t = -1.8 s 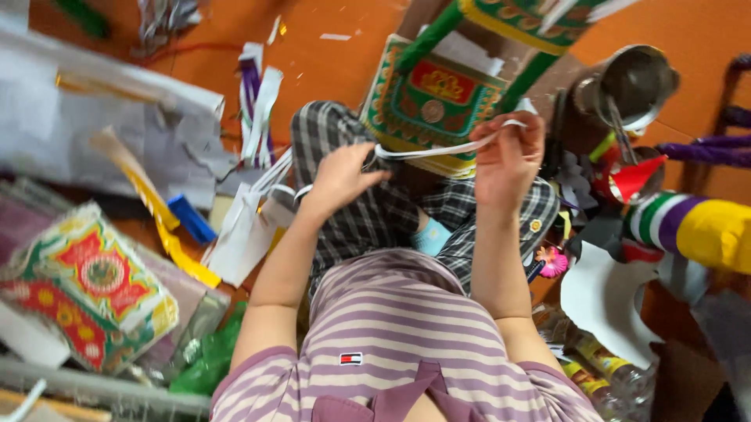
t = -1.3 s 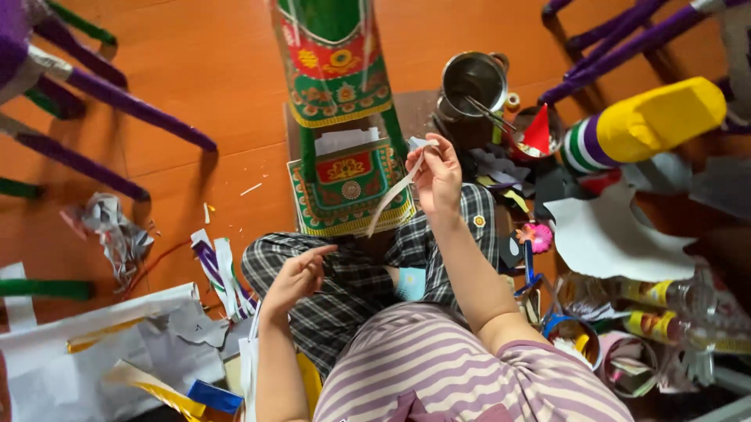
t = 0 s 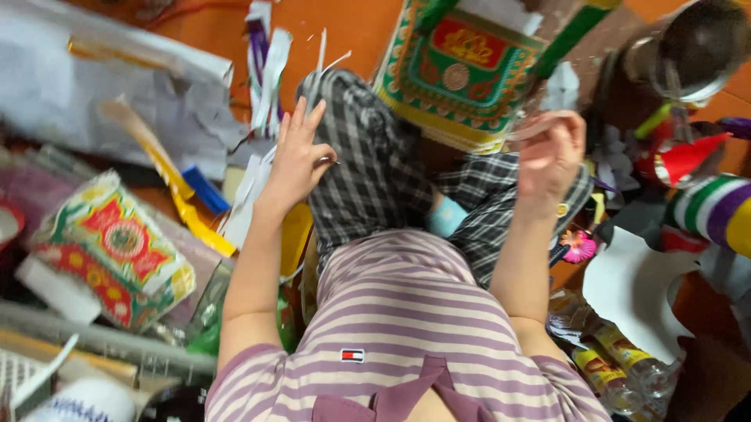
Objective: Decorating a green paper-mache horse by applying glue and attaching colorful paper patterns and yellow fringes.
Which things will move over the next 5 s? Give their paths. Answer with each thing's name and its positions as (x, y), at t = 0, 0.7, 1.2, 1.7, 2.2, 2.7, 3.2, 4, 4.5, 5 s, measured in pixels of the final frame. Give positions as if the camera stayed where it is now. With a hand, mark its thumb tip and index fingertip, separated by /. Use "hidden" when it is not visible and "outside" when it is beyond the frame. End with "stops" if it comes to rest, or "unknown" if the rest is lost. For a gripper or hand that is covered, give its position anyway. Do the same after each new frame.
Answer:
white paper strip tassel: (522, 131) (620, 50) (628, 37) (602, 89) (511, 122) (520, 94) outside (549, 276) (495, 231) (497, 236)
white paper strip tassel: (329, 61) (407, 106) (417, 120) (509, 90) (485, 109) (493, 103) outside (340, 196) (351, 184) (346, 172)
left hand: (333, 163)/(333, 158) (448, 93)/(455, 83) (489, 80)/(495, 79) (578, 83)/(580, 61) (572, 92)/(587, 59) (573, 89)/(591, 53) unknown
right hand: (555, 121)/(565, 119) (648, 49)/(656, 34) (653, 34)/(645, 27) (656, 57)/(675, 34) (623, 123)/(610, 109) (609, 103)/(601, 93) outside (582, 262)/(591, 247) (504, 210)/(513, 189) (560, 147)/(559, 136)

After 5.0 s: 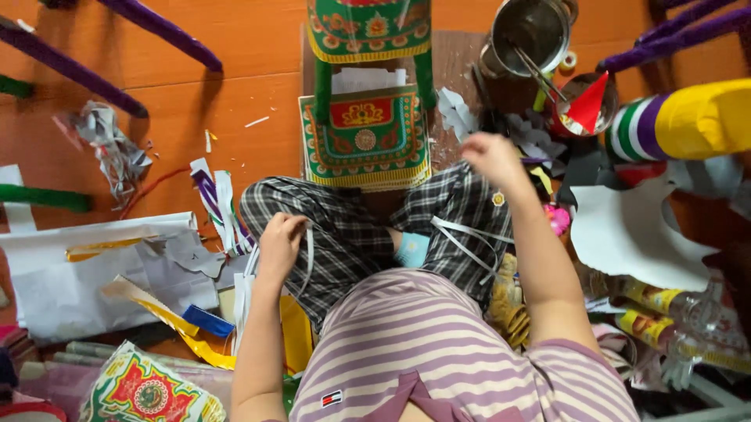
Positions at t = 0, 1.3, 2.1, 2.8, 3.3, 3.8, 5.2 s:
pink paper flower: (556, 219) (566, 233) (515, 215) (503, 212) (438, 178) (436, 188) (393, 129)
bunch of pink paper flowers: hidden (561, 235) (538, 266) (595, 270) (553, 250) (554, 262) (554, 262)
thin glue stick: (540, 77) (540, 77) (540, 77) (540, 77) (540, 77) (540, 70) (467, 159)
left hand: (301, 229)/(307, 220) (440, 215)/(452, 196) (509, 211)/(507, 211) (499, 203)/(503, 207) (449, 189)/(435, 170) (443, 195)/(442, 184) (382, 141)/(383, 127)
right hand: (463, 156)/(459, 148) (569, 239)/(583, 237) (526, 226)/(532, 242) (501, 214)/(509, 205) (567, 244)/(570, 244) (528, 82)/(521, 87) (486, 185)/(478, 172)

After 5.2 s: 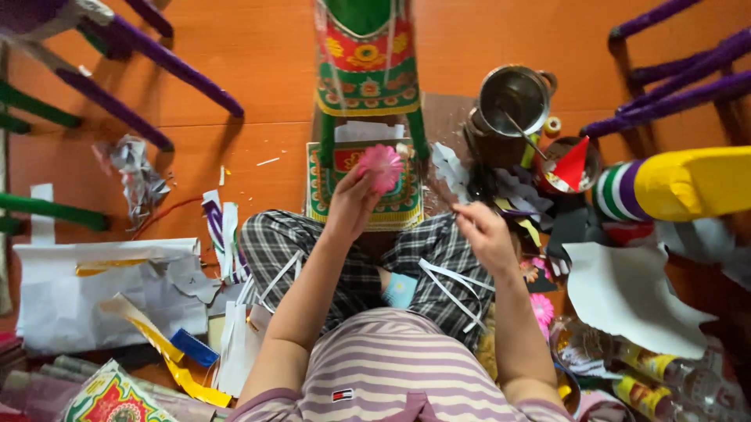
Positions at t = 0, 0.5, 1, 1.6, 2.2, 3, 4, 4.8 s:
pink paper flower: (380, 168) (378, 171) (392, 170) (385, 185) (390, 194) (393, 187) (446, 181) (440, 167)
small orange paper flower: (529, 272) (529, 272) (529, 272) (533, 269) (536, 266) (553, 218) (454, 190) (443, 171)
thin glue stick: (444, 197) (429, 215) (422, 205) (530, 132) stops
left hand: (369, 176)/(371, 165) (364, 172)/(373, 159) (374, 174)/(381, 163) (380, 209)/(372, 185) (376, 187)/(385, 179) (376, 181)/(384, 174) (432, 174)/(447, 164) (417, 168)/(430, 159)
right hand: (457, 220)/(449, 207) (451, 243)/(436, 222) (460, 241)/(446, 224) (566, 144)/(568, 121) (533, 268)/(541, 270) (544, 214)/(555, 211) (443, 180)/(466, 178) (433, 194)/(451, 190)

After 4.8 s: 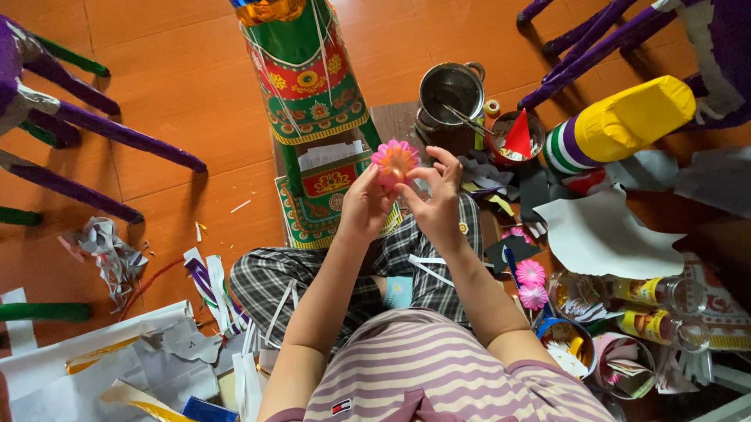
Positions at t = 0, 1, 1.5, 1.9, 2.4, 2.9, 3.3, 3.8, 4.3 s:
pink paper flower: (395, 162) (395, 180) (392, 193) (383, 194) (354, 201) (367, 201) (360, 198) (343, 156) (345, 162)
small orange paper flower: (397, 162) (399, 177) (395, 191) hidden hidden hidden hidden (344, 158) hidden
thin glue stick: (467, 121) (467, 121) (467, 121) (467, 121) (458, 107) (462, 113) (437, 125) (431, 149) (389, 183)
left hand: (376, 170)/(385, 159) (399, 182)/(391, 171) (394, 194)/(390, 186) (379, 189)/(377, 180) (349, 205)/(348, 199) (361, 204)/(364, 202) (356, 200)/(359, 196) (328, 157)/(336, 150) (328, 171)/(337, 162)
right hand: (395, 186)/(409, 178) (397, 178)/(404, 168) (397, 195)/(396, 188) (386, 200)/(389, 201) (469, 118)/(466, 113) (468, 140)/(466, 133) (442, 142)/(438, 142) (446, 178)/(443, 168) (425, 207)/(412, 198)

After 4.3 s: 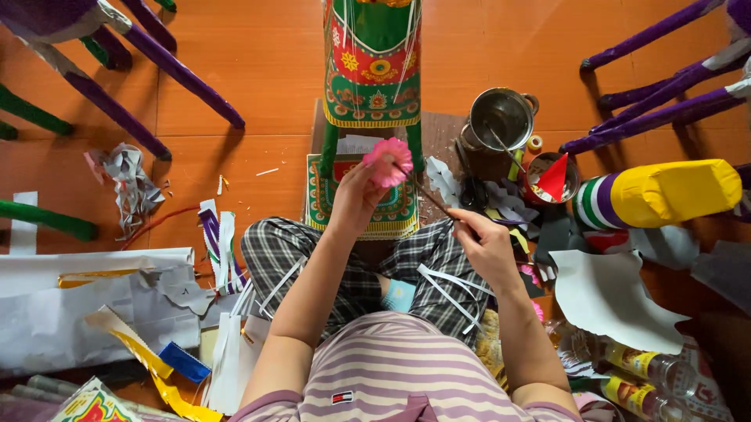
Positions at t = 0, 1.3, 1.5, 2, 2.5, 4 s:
pink paper flower: (388, 162) (391, 151) (401, 142) (402, 102) outside outside
small orange paper flower: hidden hidden hidden (404, 122) outside hidden
left hand: (371, 166)/(381, 159) (374, 157)/(383, 152) (389, 172)/(399, 154) (404, 124)/(396, 100) outside (324, 43)/(294, 16)
right hand: (456, 227)/(446, 215) (453, 144)/(470, 102) (396, 167)/(388, 154) (399, 126)/(408, 120) outside (453, 66)/(444, 54)

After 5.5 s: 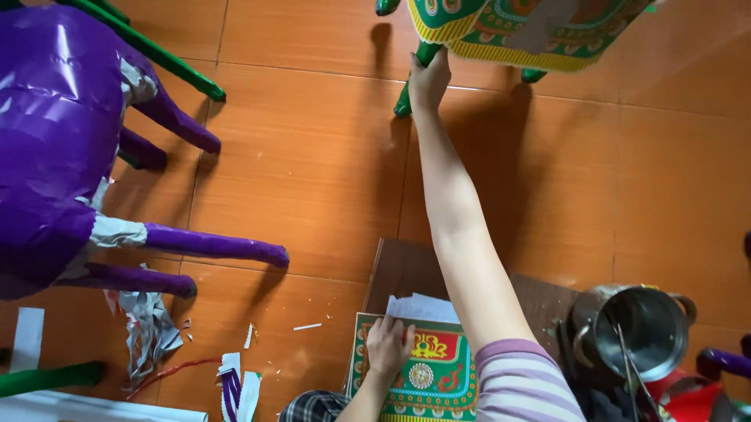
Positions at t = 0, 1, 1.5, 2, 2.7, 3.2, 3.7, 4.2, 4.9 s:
decorated green paper horse: (516, 29) (517, 141) (517, 141) (517, 141) (517, 141) hidden hidden hidden hidden
plain green paper horse: outside outside outside outside outside outside (488, 404) (439, 311) (426, 279)
thin glue stick: (628, 369) (628, 369) (628, 369) (628, 369) (628, 369) (628, 369) (628, 369) (628, 369) (645, 350)
left hand: (412, 324)/(400, 334) (421, 329)/(412, 324) (98, 399)/(86, 385) outside outside unknown
right hand: (411, 52)/(432, 43) outside outside outside outside outside (504, 403)/(521, 381) (481, 366)/(489, 348) (652, 395)/(657, 377)

